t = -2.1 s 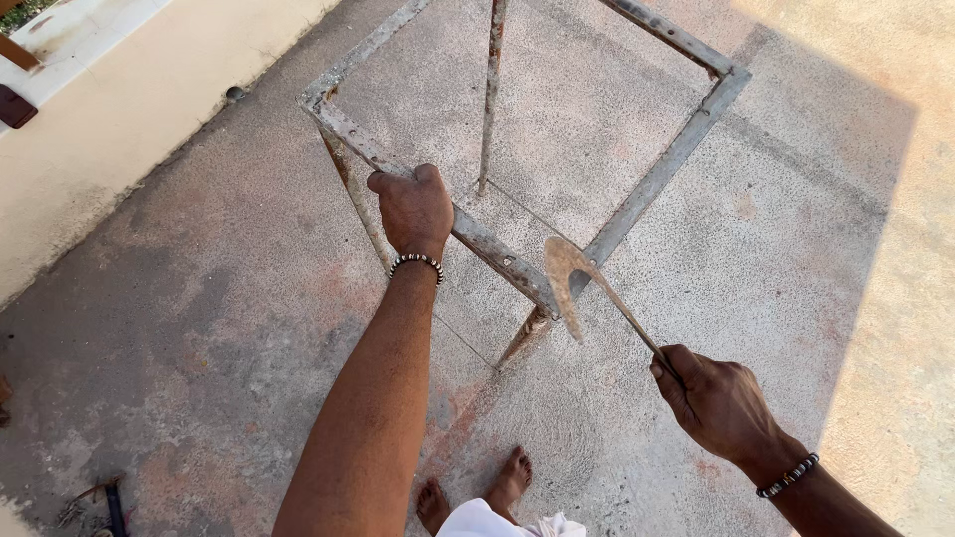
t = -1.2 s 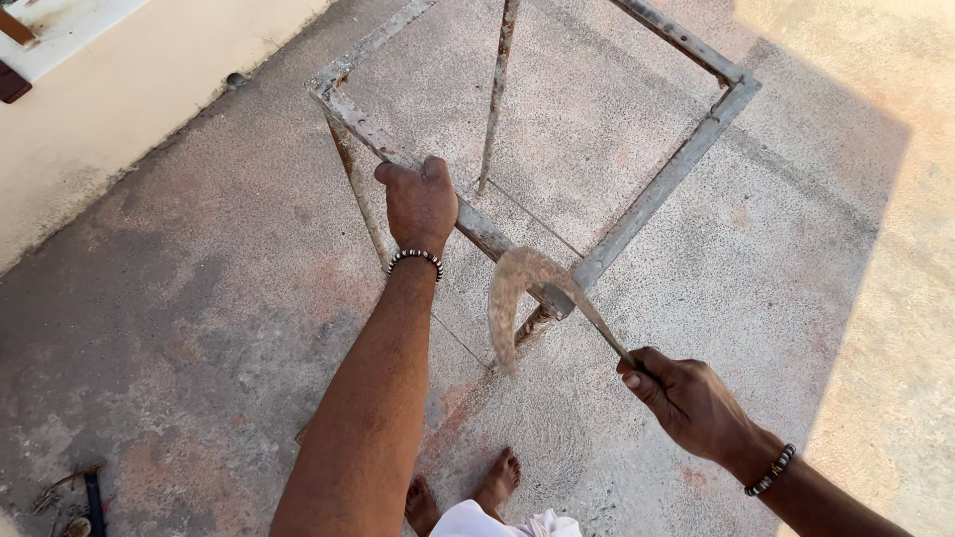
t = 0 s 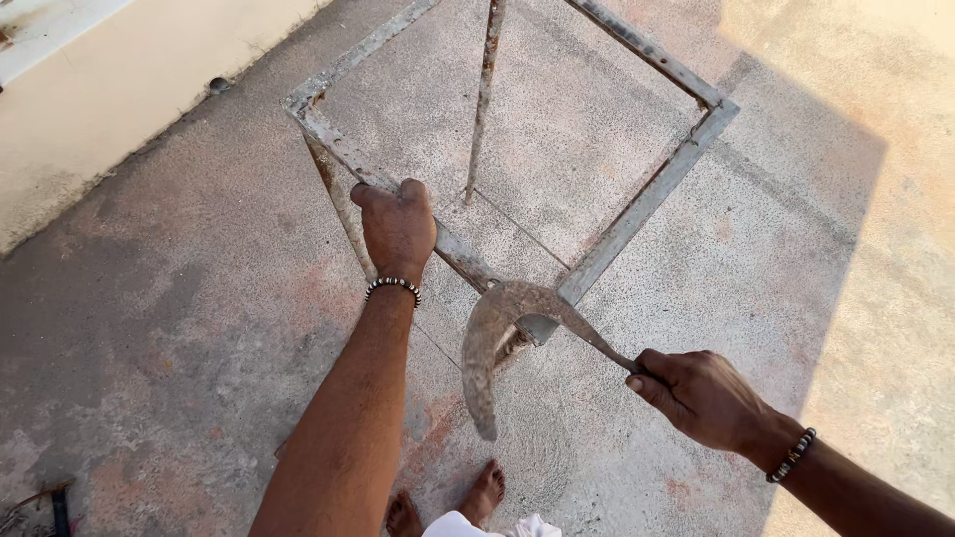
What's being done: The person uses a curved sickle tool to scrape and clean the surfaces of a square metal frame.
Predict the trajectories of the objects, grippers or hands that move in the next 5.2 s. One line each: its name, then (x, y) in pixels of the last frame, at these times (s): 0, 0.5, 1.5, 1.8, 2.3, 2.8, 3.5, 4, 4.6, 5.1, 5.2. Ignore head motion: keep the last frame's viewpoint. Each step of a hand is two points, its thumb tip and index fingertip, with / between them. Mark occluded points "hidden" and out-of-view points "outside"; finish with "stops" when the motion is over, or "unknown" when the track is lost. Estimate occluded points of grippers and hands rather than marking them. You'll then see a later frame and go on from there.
curved sickle with wooden handle: (573, 321) (659, 184) (663, 176) (688, 147) (582, 279) (542, 351) (553, 303) (552, 333) (494, 285) (426, 226) (424, 231)
rusty square metal frame stand: (507, 157) (503, 152) (503, 153) (506, 154) (523, 159) (503, 163) (483, 159) (495, 183) stops
left hand: (406, 194)/(383, 203) (405, 191)/(382, 203) (406, 186)/(377, 196) (410, 188)/(383, 200) (415, 178)/(390, 191) (425, 181)/(400, 190) (428, 178)/(399, 190) (496, 469)/(499, 450) (423, 376)/(450, 364) (358, 332)/(396, 312) (375, 336)/(395, 302)
right hand: (651, 349)/(660, 363) (699, 252)/(705, 279) (710, 231)/(715, 259) (710, 234)/(712, 273) (631, 346)/(641, 377) (590, 412)/(599, 445) (540, 417)/(546, 445) (535, 395)/(509, 408) (458, 342)/(459, 342) (408, 306)/(419, 310) (447, 284)/(461, 284)

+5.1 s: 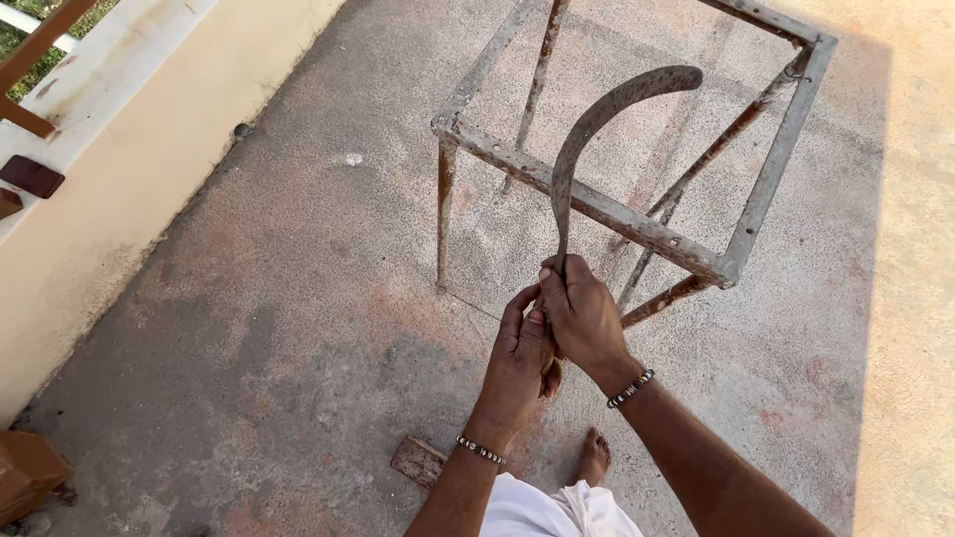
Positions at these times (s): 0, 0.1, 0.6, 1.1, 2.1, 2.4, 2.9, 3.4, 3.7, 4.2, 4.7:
curved sickle with wooden handle: (561, 201) (569, 204) (628, 233) (602, 229) (497, 145) (487, 140) (541, 166) (502, 156) (621, 211) (548, 168) (658, 218)
rusty square metal frame stand: (619, 149) (619, 149) (632, 140) (639, 140) (641, 135) (643, 134) (642, 135) (625, 139) (627, 136) (619, 134) (617, 141)
left hand: (534, 310)/(547, 288) (551, 310)/(541, 280) (597, 330)/(578, 333) (560, 307)/(537, 308) (480, 228)/(464, 237) (482, 217)/(465, 227) (511, 244)/(501, 254) (491, 237)/(514, 247) (578, 288)/(577, 296) (563, 260)/(543, 258) (619, 303)/(599, 307)
right hand: (554, 281)/(556, 285) (608, 247)/(606, 249) (664, 269)/(696, 261) (663, 261)/(700, 258) (663, 256)/(703, 259) (670, 258)/(710, 262) (667, 255)/(704, 258) (720, 284)/(795, 232) (681, 294)/(686, 286) (679, 290)/(681, 283) (669, 291)/(672, 281)

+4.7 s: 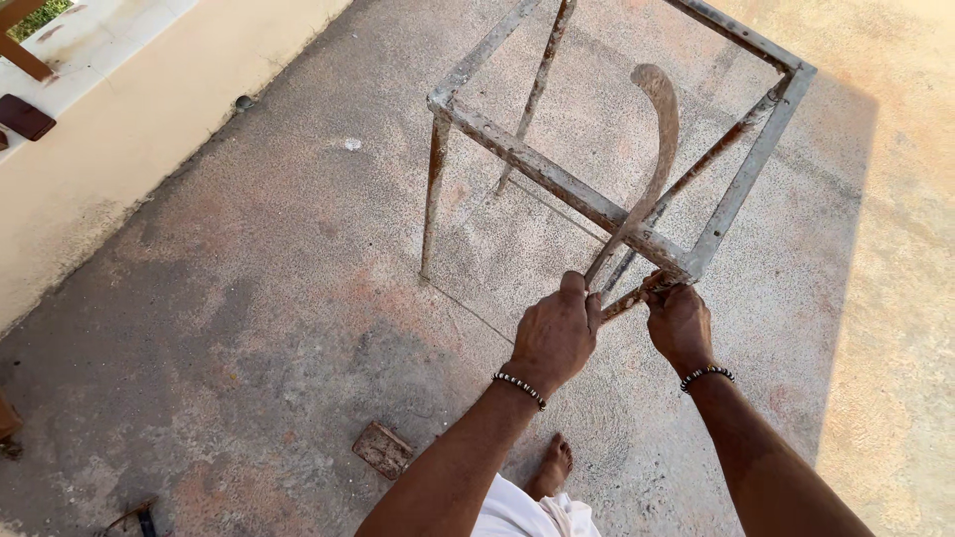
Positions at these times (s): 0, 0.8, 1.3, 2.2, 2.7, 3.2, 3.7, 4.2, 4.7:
curved sickle with wooden handle: (639, 212) (618, 193) (634, 221) (694, 277) (753, 148) (692, 205) (668, 204) (681, 222) (676, 202)
rusty square metal frame stand: (609, 137) (608, 135) (603, 134) (607, 122) (609, 117) (600, 122) (588, 126) (595, 130) (584, 128)
left hand: (593, 292)/(574, 294) (579, 292)/(566, 294) (596, 303)/(581, 307) (719, 422)/(696, 351) (625, 298)/(589, 273) (623, 288)/(601, 286) stops
right hand: (646, 291)/(650, 282) (640, 289)/(641, 290) (637, 285)/(649, 287) (700, 348)/(670, 354) (765, 215)/(757, 232) (742, 241)/(747, 253) (723, 263)/(732, 275) stops

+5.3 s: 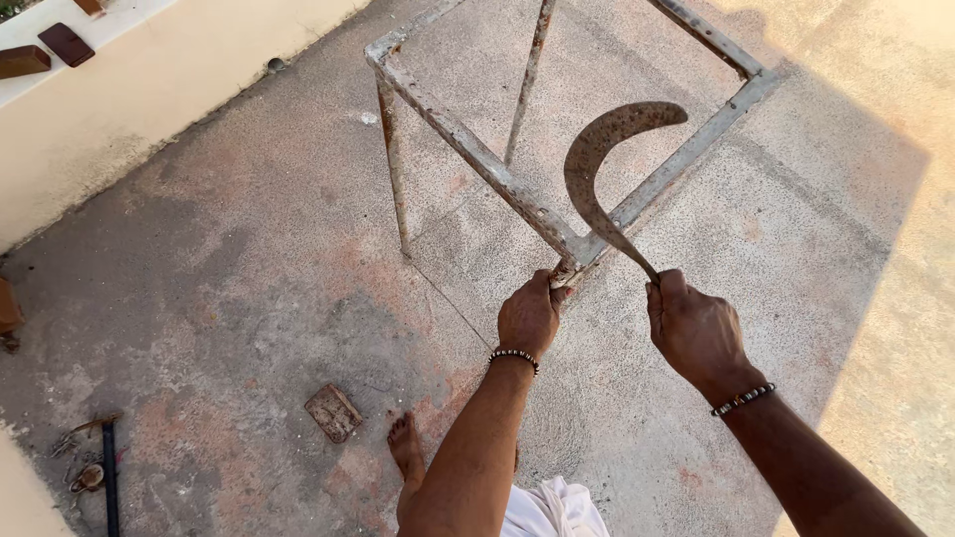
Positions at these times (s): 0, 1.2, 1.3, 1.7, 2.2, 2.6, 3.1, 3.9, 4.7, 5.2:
curved sickle with wooden handle: (601, 224) (638, 209) (655, 197) (727, 134) (745, 87) (712, 114) (677, 165) (645, 217) (671, 257) (681, 275)
rusty square metal frame stand: (555, 119) (536, 136) (536, 132) (538, 129) (531, 126) (534, 129) (542, 124) (537, 133) (539, 142) (552, 162)
left hand: (565, 286)/(550, 287) (571, 293)/(564, 286) (571, 292)/(564, 285) (571, 294)/(564, 288) (567, 295)/(565, 296) (573, 292)/(569, 291) (568, 296)/(564, 294) (570, 301)/(563, 299) (425, 66)/(411, 38) (446, 102)/(435, 91)
right hand: (654, 280)/(669, 289) (696, 259)/(695, 234) (704, 247)/(703, 226) (756, 193)/(760, 170) (762, 170)/(771, 156) (740, 179)/(748, 165) (718, 213)/(720, 193) (678, 286)/(678, 269) (596, 300)/(632, 310) (602, 314)/(638, 313)

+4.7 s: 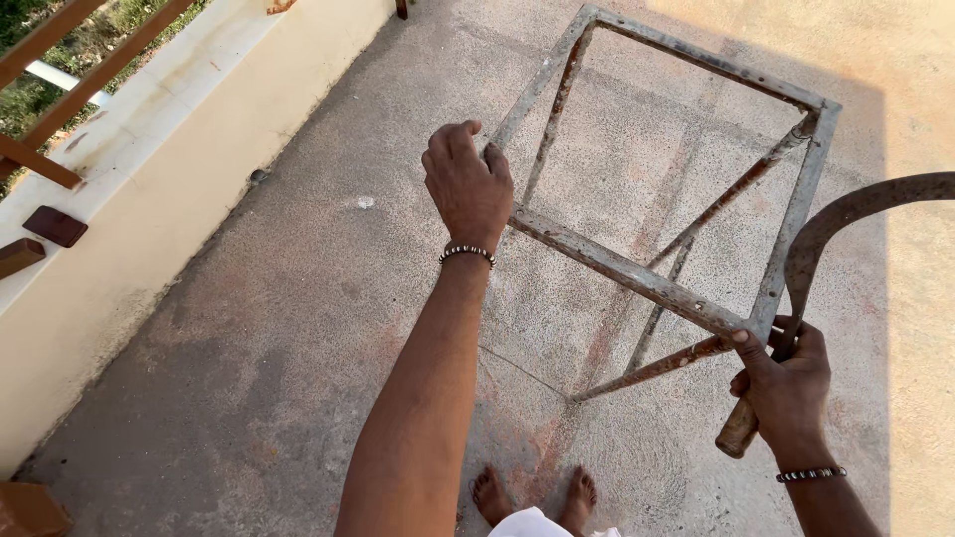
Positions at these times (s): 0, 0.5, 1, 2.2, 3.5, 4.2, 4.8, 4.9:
curved sickle with wooden handle: (801, 272) (805, 283) (875, 123) (813, 105) (632, 238) (712, 248) (591, 214) (685, 233)
rusty square metal frame stand: (649, 201) (646, 214) (637, 182) (674, 160) (684, 163) (680, 161) (677, 157) (687, 159)
left hand: (492, 152)/(472, 130) (501, 174)/(483, 166) (596, 270)/(582, 269) (620, 225)/(621, 227) (534, 240)/(528, 229) stops
right hand: (738, 333)/(769, 331) (739, 343)/(765, 329) (825, 173)/(842, 166) (802, 192)/(807, 168) (622, 309)/(655, 260) (659, 299)/(692, 255) (605, 290)/(624, 241) (630, 291)/(662, 244)

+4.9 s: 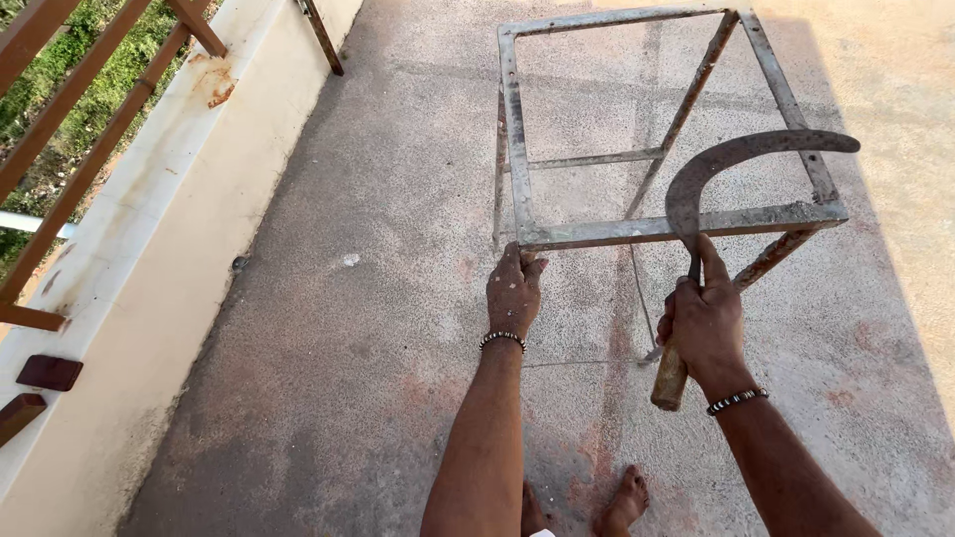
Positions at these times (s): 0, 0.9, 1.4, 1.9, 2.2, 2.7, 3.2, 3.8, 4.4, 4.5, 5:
curved sickle with wooden handle: (685, 219) (541, 238) (461, 263) (693, 215) (615, 223) (754, 213) (732, 198) (779, 201) (687, 225) (774, 204) (633, 218)
rusty square metal frame stand: (657, 146) (635, 142) (641, 149) (622, 140) (622, 147) (635, 146) (624, 143) (623, 142) (613, 145) (634, 147) (621, 142)
right hand: (651, 290)/(665, 236) (560, 308)/(564, 250) (534, 326)/(522, 275) (723, 286)/(709, 223) (698, 302)/(665, 247) (757, 300)/(745, 236) (759, 291)/(748, 227) (790, 290)/(781, 225) (754, 298)/(727, 244) (781, 288)/(772, 225) (721, 294)/(691, 233)

